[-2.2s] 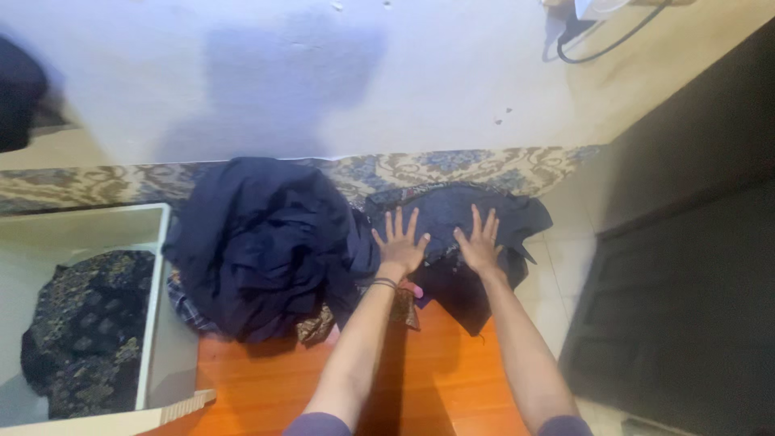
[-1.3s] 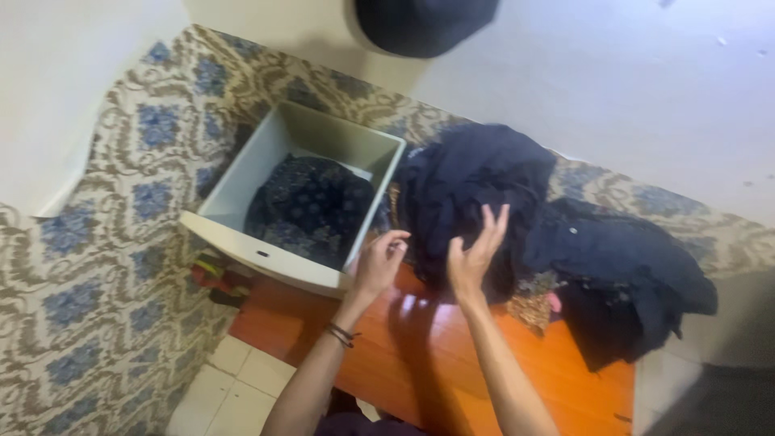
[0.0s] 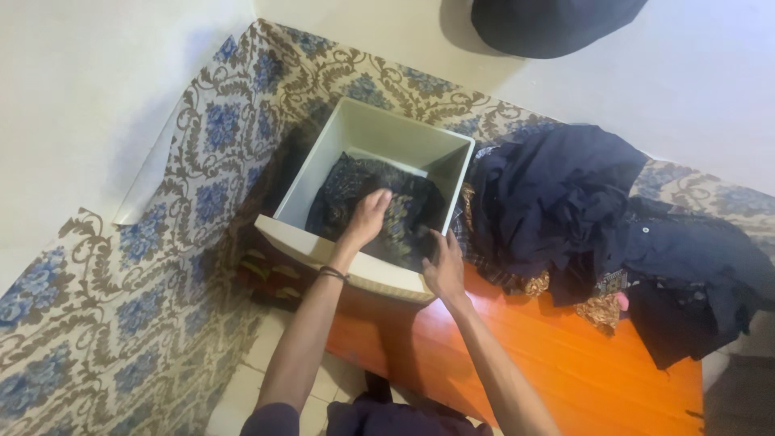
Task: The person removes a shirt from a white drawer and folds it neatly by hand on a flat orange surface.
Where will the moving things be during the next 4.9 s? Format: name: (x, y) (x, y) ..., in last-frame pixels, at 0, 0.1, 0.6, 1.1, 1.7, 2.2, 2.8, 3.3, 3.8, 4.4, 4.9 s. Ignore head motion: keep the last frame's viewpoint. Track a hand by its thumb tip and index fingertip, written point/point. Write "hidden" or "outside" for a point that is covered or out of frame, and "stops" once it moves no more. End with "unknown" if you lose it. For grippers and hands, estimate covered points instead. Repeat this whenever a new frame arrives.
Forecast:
dark blue and gold patterned batik shirt: (385, 216) (399, 219) (531, 187) (630, 254) (656, 303) (643, 312) (627, 343) (576, 391) (564, 399) (563, 395) outside
left hand: (389, 191)/(391, 193) (406, 175)/(411, 180) (545, 92)/(578, 110) (567, 250)/(575, 192) (637, 275)/(640, 262) (667, 281)/(660, 268) (628, 326)/(619, 286) (560, 382)/(556, 361) (545, 374)/(552, 366) (560, 350)/(564, 326) (640, 394)/(644, 409)
right hand: (424, 261)/(435, 229) (423, 265)/(444, 224) (478, 233)/(491, 195) (632, 246)/(618, 229) (700, 322)/(673, 310) (653, 342)/(659, 328) (656, 331)/(650, 312) (617, 386)/(609, 375) (599, 404)/(589, 393) (583, 428)/(580, 410) (664, 423)/(656, 365)

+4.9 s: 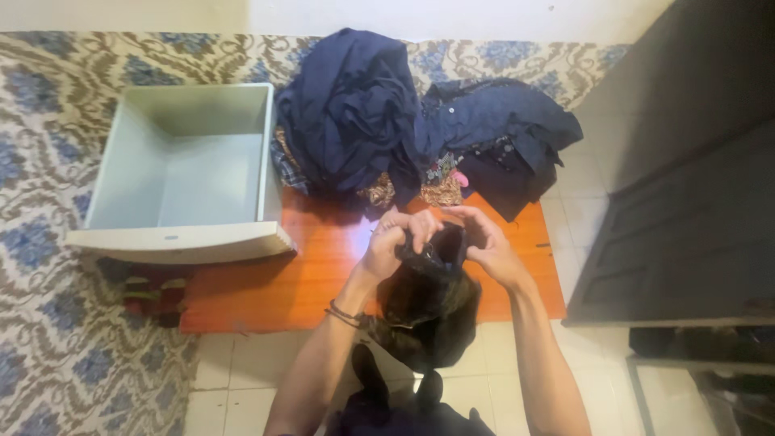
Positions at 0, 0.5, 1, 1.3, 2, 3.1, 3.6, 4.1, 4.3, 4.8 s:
dark blue and gold patterned batik shirt: (430, 297) (436, 325) (499, 286) (504, 295) (460, 300) (477, 332) (429, 283) (426, 269) (427, 264) (432, 264)
left hand: (406, 242)/(413, 252) (414, 222)/(399, 244) (462, 273)/(441, 221) (430, 234)/(419, 225) (394, 245)/(383, 226) (335, 314)/(325, 306) (344, 235)/(336, 233) (353, 214)/(345, 205) (354, 216)/(344, 206) (478, 267)/(475, 249)
right hand: (470, 257)/(450, 215) (470, 288)/(434, 245) (532, 204)/(530, 180) (539, 239)/(540, 191) (564, 224)/(576, 224) (604, 298)/(599, 294) (516, 231)/(520, 226) (503, 212)/(509, 210) (502, 208)/(513, 201) (480, 271)/(492, 252)

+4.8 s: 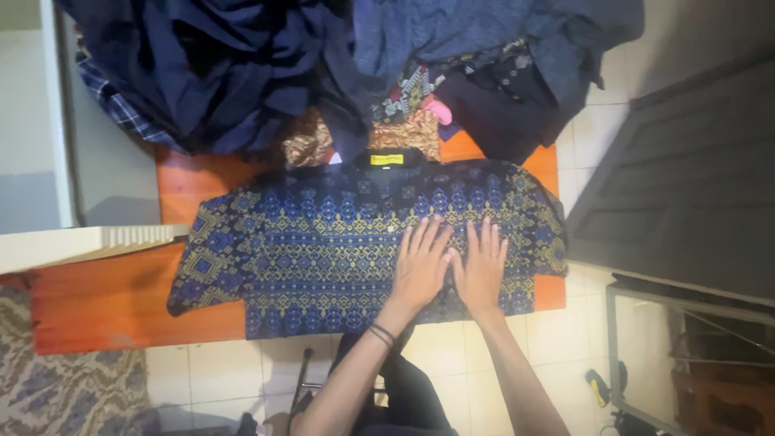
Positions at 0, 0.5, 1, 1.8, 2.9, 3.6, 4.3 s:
left hand: (450, 254)/(448, 227) (449, 255)/(445, 222) (451, 256)/(445, 222) (357, 224)/(333, 191) (328, 206)/(320, 180) (307, 181)/(304, 181) (325, 211)/(327, 195)
right hand: (453, 249)/(473, 221) (510, 216)/(538, 196) (468, 206)/(484, 177) (427, 207)/(447, 177) (414, 227)/(439, 196) (331, 225)/(342, 189) (335, 225)/(341, 183)

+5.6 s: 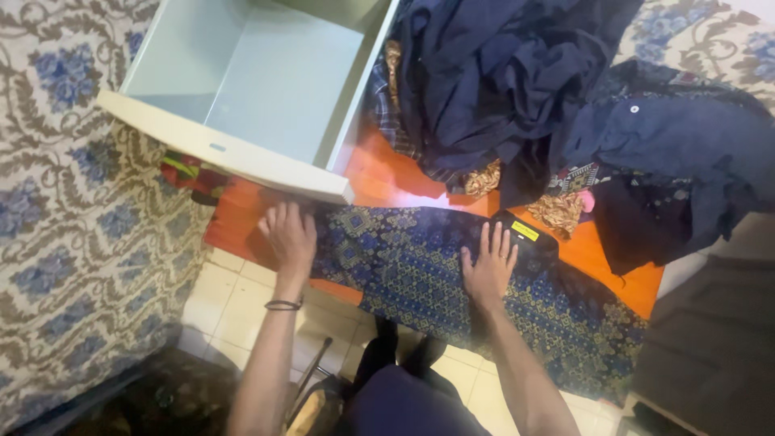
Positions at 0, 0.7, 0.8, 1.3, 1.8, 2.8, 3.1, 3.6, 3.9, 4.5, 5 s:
dark blue and gold patterned batik shirt: (460, 285) (472, 287) (472, 287) (472, 287) (472, 287) (472, 287) (472, 287) (489, 285) (488, 284) (491, 296) (508, 304)
left hand: (308, 210)/(301, 209) (453, 290)/(449, 260) (454, 289)/(450, 259) (457, 296)/(454, 267) (563, 312)/(567, 280) (488, 324)/(485, 293) (432, 307)/(427, 278) (387, 309)/(369, 304) (381, 304)/(371, 303) (376, 299)/(369, 296) (393, 246)/(381, 241)
right hand: (463, 250)/(487, 224) (515, 322)/(539, 302) (526, 331)/(553, 313) (580, 341)/(607, 329) (598, 324)/(622, 308) (520, 342)/(538, 317) (567, 349)/(593, 333) (601, 392)/(624, 394) (606, 391)/(611, 394) (631, 411)/(634, 413) (680, 372)/(685, 376)

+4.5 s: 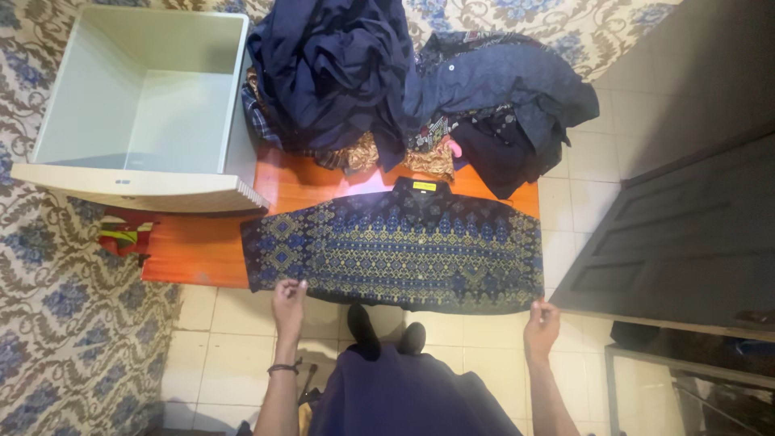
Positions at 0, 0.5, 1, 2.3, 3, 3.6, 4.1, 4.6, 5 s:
left hand: (304, 281)/(298, 283) (298, 227)/(288, 227) (311, 181)/(303, 182) (428, 222)/(428, 198) (347, 207)/(337, 184) (443, 221)/(438, 198) (433, 223)/(429, 200) stops
right hand: (536, 297)/(540, 299) (558, 251)/(564, 253) (536, 201)/(542, 205) (484, 218)/(502, 201) unknown

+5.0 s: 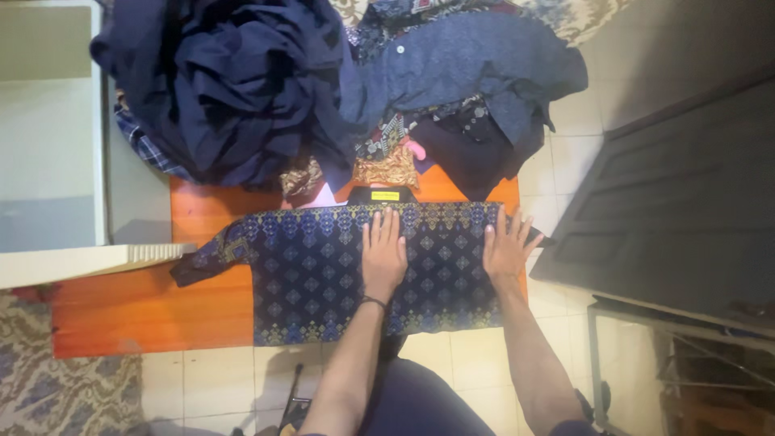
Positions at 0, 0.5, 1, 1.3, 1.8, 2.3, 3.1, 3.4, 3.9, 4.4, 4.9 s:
dark blue and gold patterned batik shirt: (375, 270) (375, 270) (375, 270) (375, 270) (375, 270) (375, 270) (375, 270) (375, 270) (383, 263) (388, 272) (390, 307)
left hand: (402, 238)/(394, 210) (374, 232)/(368, 209) (281, 236)/(267, 210) (278, 237)/(258, 213) (398, 281)/(389, 254) (399, 280)/(391, 253) (309, 309)/(290, 285) (263, 309)/(237, 292) (262, 270)/(256, 273) (257, 287)/(260, 288) (216, 374)/(216, 376)
right hand: (487, 226)/(503, 204) (389, 233)/(396, 207) (379, 236)/(389, 207) (385, 231)/(394, 203) (401, 284)/(404, 260) (492, 278)/(507, 255) (385, 299)/(391, 270) (401, 289)/(410, 262) (501, 260)/(514, 258) (519, 266)/(518, 271) (594, 319)/(596, 323)

